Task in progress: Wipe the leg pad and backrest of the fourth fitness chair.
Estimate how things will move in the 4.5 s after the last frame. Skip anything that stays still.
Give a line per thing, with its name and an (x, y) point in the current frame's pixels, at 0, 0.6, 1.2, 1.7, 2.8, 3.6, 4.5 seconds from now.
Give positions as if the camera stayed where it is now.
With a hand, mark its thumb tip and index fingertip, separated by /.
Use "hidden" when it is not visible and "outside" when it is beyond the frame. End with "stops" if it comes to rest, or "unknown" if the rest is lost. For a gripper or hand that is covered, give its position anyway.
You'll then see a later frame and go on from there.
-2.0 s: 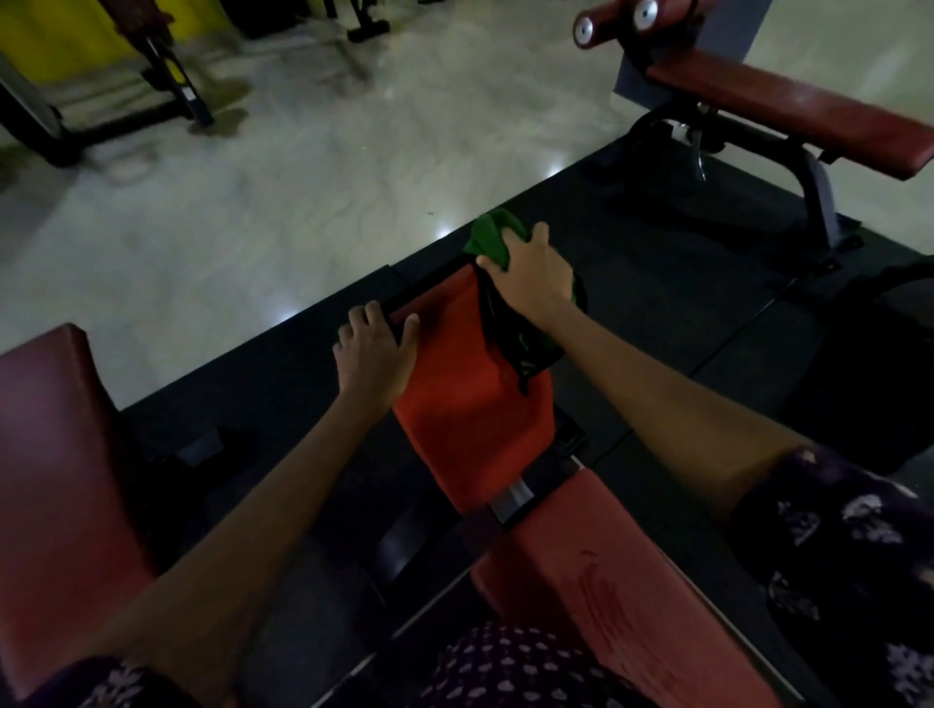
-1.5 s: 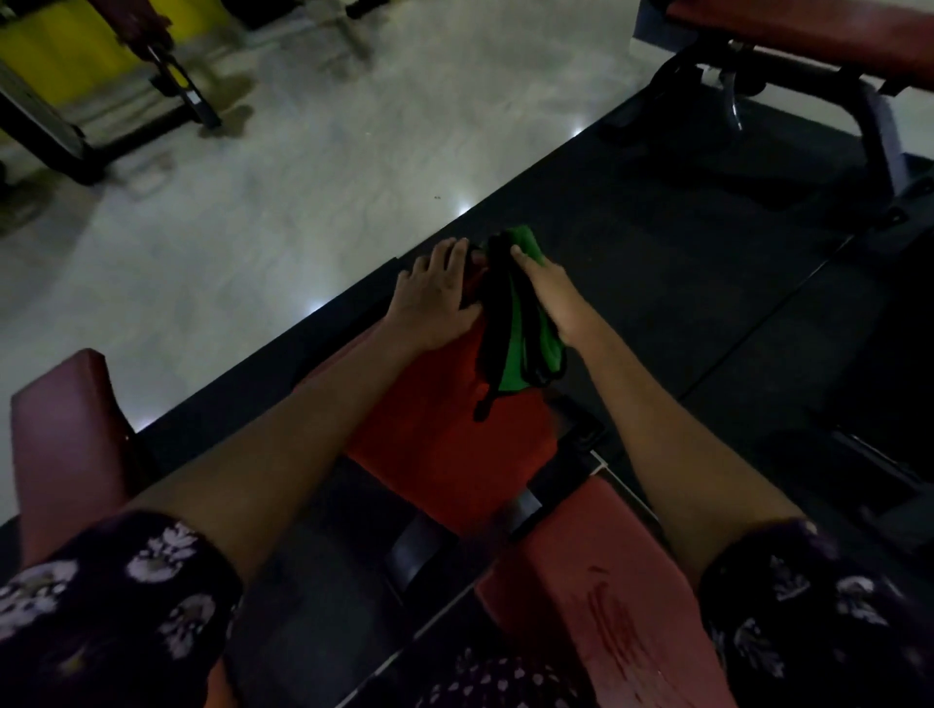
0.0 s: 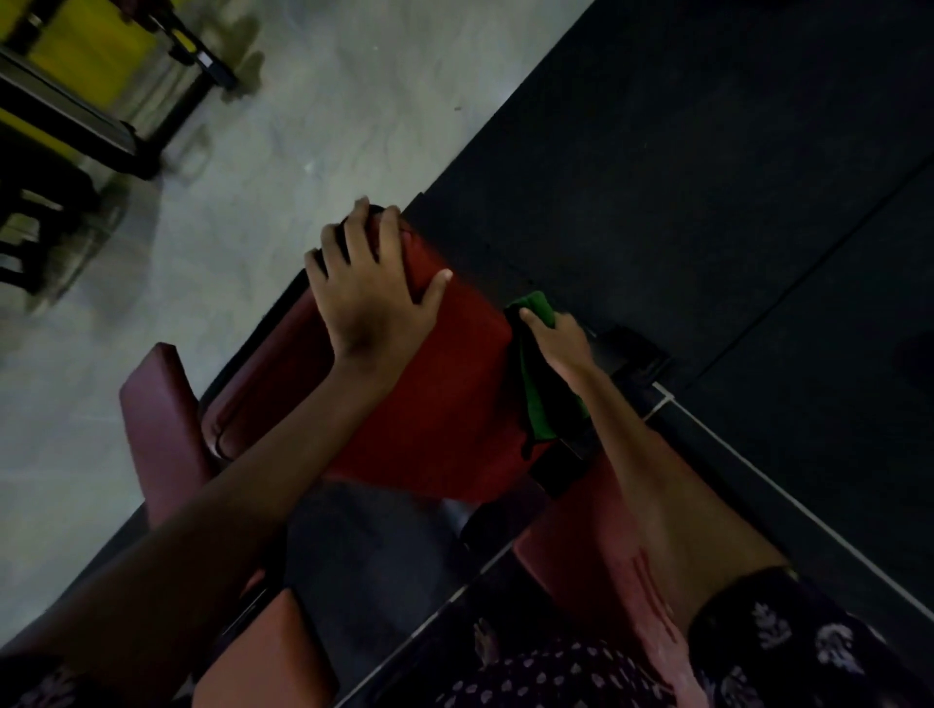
green cloth with black trim: (544, 372) (576, 408) (576, 408) (524, 362) (311, 393) (281, 393) (318, 437)
left hand: (439, 267)/(378, 216) (446, 269)/(386, 217) (444, 264)/(389, 212) (442, 274)/(398, 204) (276, 466)/(229, 411) (344, 484)/(257, 464) (427, 480)/(361, 485)
right hand: (514, 305)/(524, 335) (559, 352)/(563, 375) (559, 353)/(566, 373) (503, 294)/(501, 306) (231, 372)/(269, 317) (195, 383)/(238, 331) (333, 459)/(305, 445)

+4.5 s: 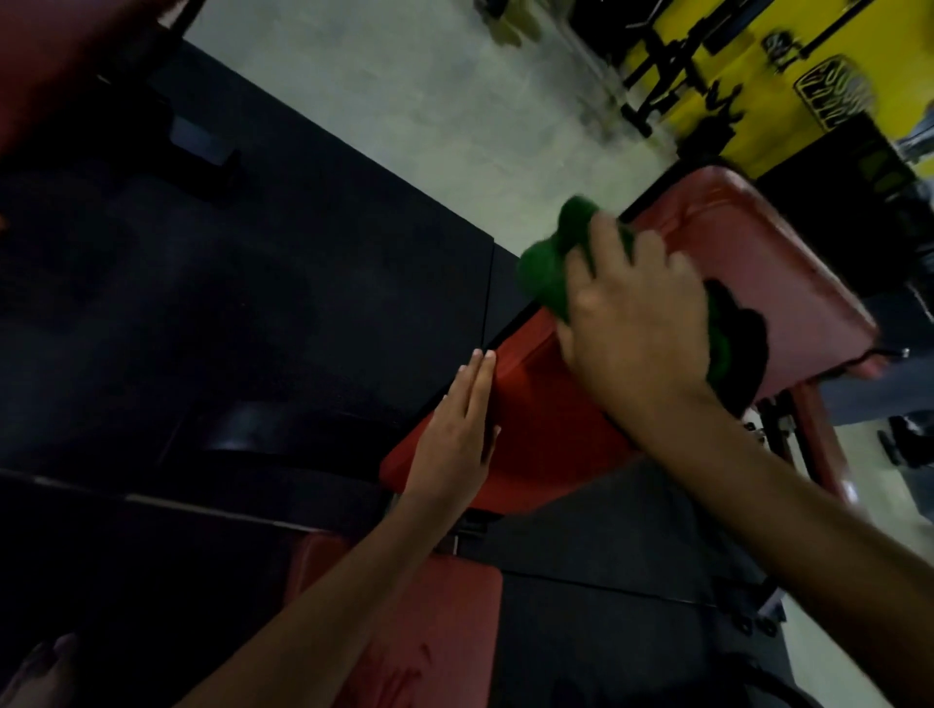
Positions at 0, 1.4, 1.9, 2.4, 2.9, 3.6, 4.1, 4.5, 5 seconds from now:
green cloth with black trim: (639, 304) (460, 428) (435, 448) (392, 503) (392, 642) (457, 623) (450, 658) (461, 636) outside
left hand: (498, 421)/(482, 348) (416, 486)/(410, 414) (389, 503)/(388, 436) (359, 499)/(364, 473) (330, 592)/(337, 537) (328, 598)/(331, 540) (397, 583)/(425, 558) (398, 575)/(438, 563) (409, 588)/(434, 565)
right hand: (573, 319)/(592, 281) (444, 430)/(451, 392) (415, 452)/(415, 423) (366, 508)/(380, 477) (383, 615)/(401, 574) (458, 598)/(481, 574) (441, 654)/(475, 627) (467, 610)/(493, 624) (457, 695)/outside

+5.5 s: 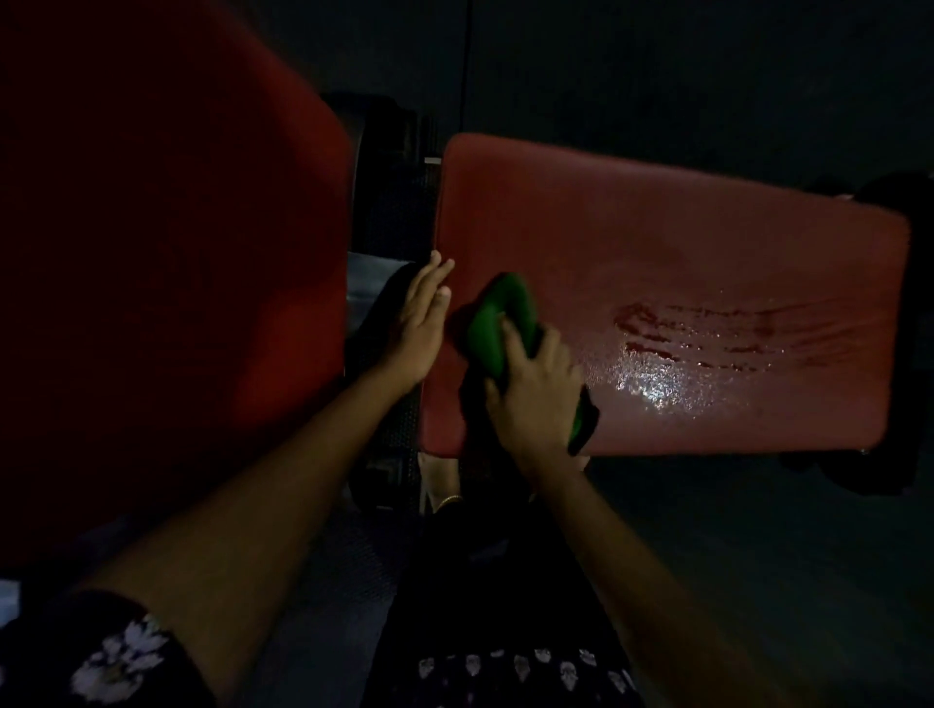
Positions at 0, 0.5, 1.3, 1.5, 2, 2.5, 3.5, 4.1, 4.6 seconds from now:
green cloth with black trim: (521, 358) (575, 396) (647, 419) (768, 442) (777, 378) (749, 340) (694, 273) (740, 378) (761, 414)
left hand: (442, 286)/(450, 261) (498, 282)/(477, 233) (534, 286)/(513, 230) (578, 295)/(549, 240) (567, 291)/(550, 245) (564, 294)/(548, 246) (555, 296)/(539, 244) (676, 276)/(666, 225) (696, 287)/(676, 226)
right hand: (488, 380)/(512, 321) (530, 416)/(571, 360) (650, 431)/(688, 382) (745, 420)/(794, 403) (770, 363)/(805, 319) (742, 314)/(777, 271) (684, 243)/(700, 193) (745, 361)/(769, 304) (751, 403)/(778, 345)

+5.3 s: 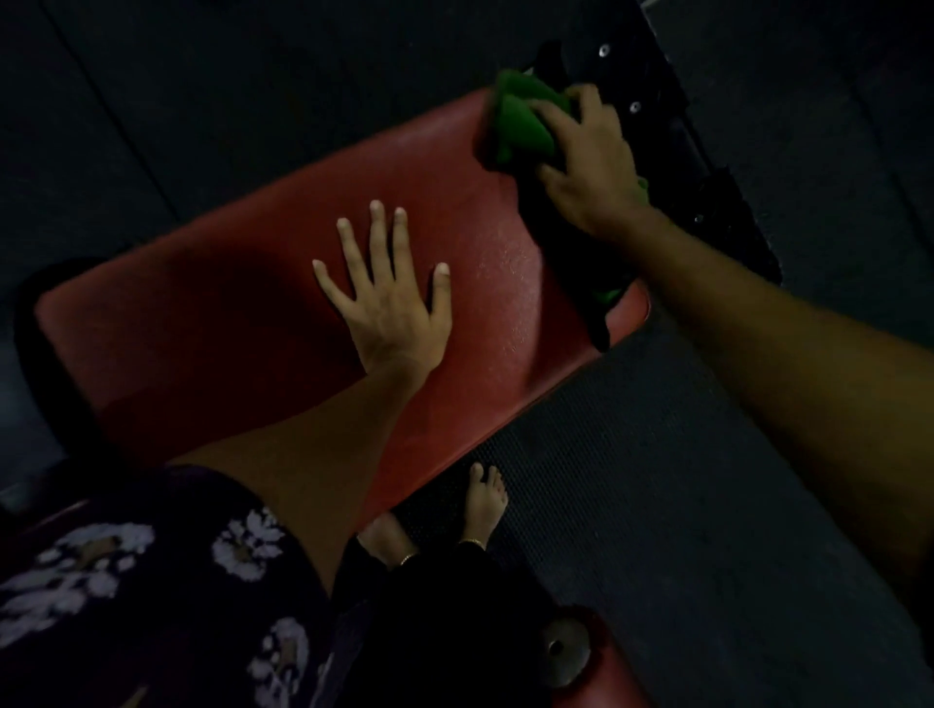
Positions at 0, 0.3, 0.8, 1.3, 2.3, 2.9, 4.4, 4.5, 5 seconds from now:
green cloth with black trim: (562, 190) (604, 247) (558, 166) (617, 334) (368, 534) (436, 442) (603, 215) (630, 245) (560, 137)
left hand: (438, 265)/(392, 214) (439, 271)/(393, 221) (434, 259)/(387, 210) (448, 257)/(402, 200) (283, 461)/(250, 403) (270, 469)/(234, 412) (437, 250)/(364, 206) (439, 249)/(371, 206) (429, 255)/(366, 213)
right hand: (538, 159)/(532, 96) (575, 239)/(579, 182) (529, 149)/(540, 92) (591, 322)/(651, 304) (352, 529)/(410, 507) (477, 432)/(512, 430) (582, 173)/(585, 162) (602, 208)/(605, 188) (533, 98)/(542, 91)

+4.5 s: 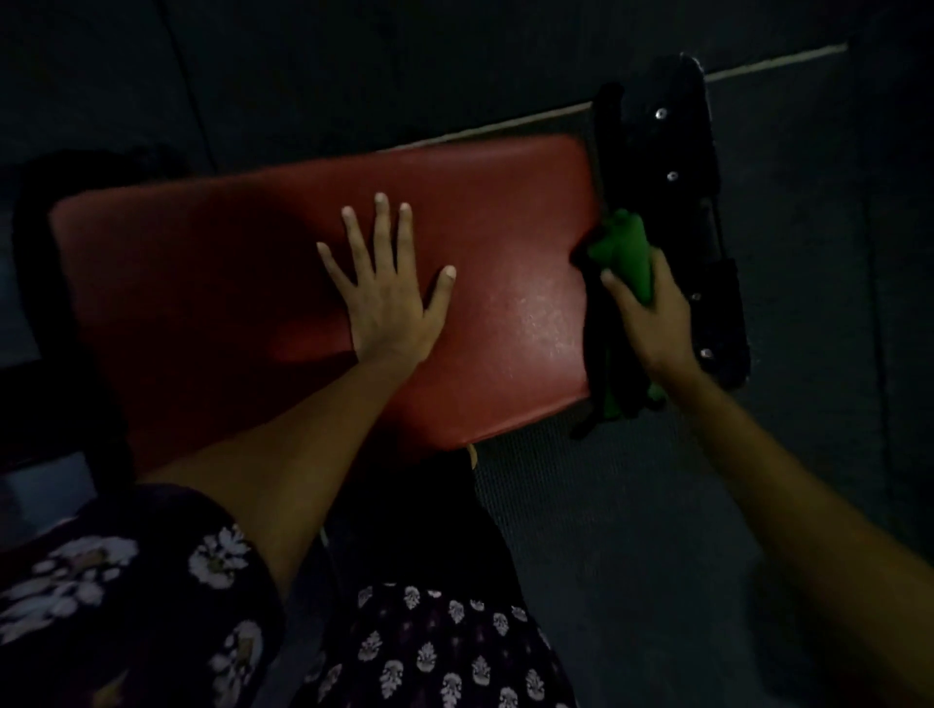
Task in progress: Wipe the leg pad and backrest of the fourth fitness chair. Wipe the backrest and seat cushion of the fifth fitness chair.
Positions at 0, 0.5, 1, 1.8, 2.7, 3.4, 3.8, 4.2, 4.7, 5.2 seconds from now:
green cloth with black trim: (620, 309) (587, 192) (587, 166) (345, 145) (106, 191) (296, 273) (170, 221) hidden hidden hidden
left hand: (449, 263)/(397, 204) (439, 264)/(390, 207) (437, 253)/(393, 207) (194, 227)/(105, 244) (209, 335)/(154, 352) (219, 357)/(149, 350) (89, 414)/(25, 374) unknown
right hand: (605, 270)/(613, 251) (573, 151)/(583, 144) (550, 156)/(561, 129) (263, 133)/(284, 117) (46, 245)/(27, 195) (285, 320)/(240, 307) (63, 238)/outside unknown

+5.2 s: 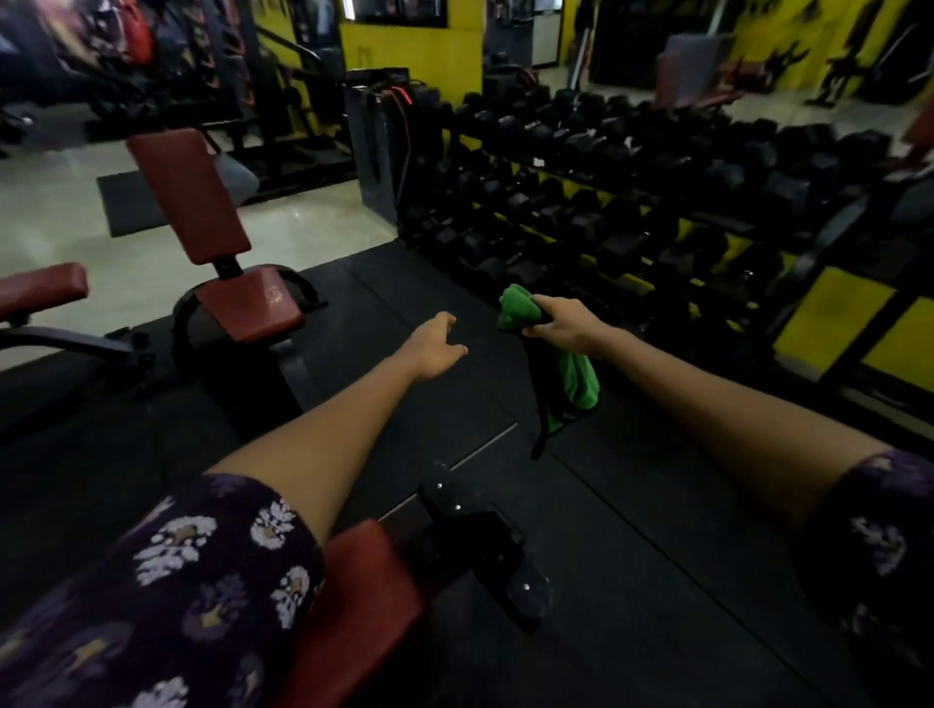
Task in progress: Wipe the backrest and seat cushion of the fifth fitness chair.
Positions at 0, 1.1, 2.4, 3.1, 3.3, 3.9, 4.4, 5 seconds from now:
green cloth with black trim: (549, 358) (666, 252) (484, 182) (321, 176) (273, 181) (119, 244) (18, 264) outside
left hand: (465, 346)/(450, 316) (602, 239)/(588, 225) (458, 192)/(434, 186) (307, 181)/(280, 179) (271, 193)/(242, 194) (106, 256)/(63, 263) outside outside
right hand: (524, 329)/(524, 303) (648, 232)/(641, 218) (473, 168)/(457, 162) (305, 163)/(284, 158) (259, 171)/(235, 168) (90, 231)/(57, 230) outside outside

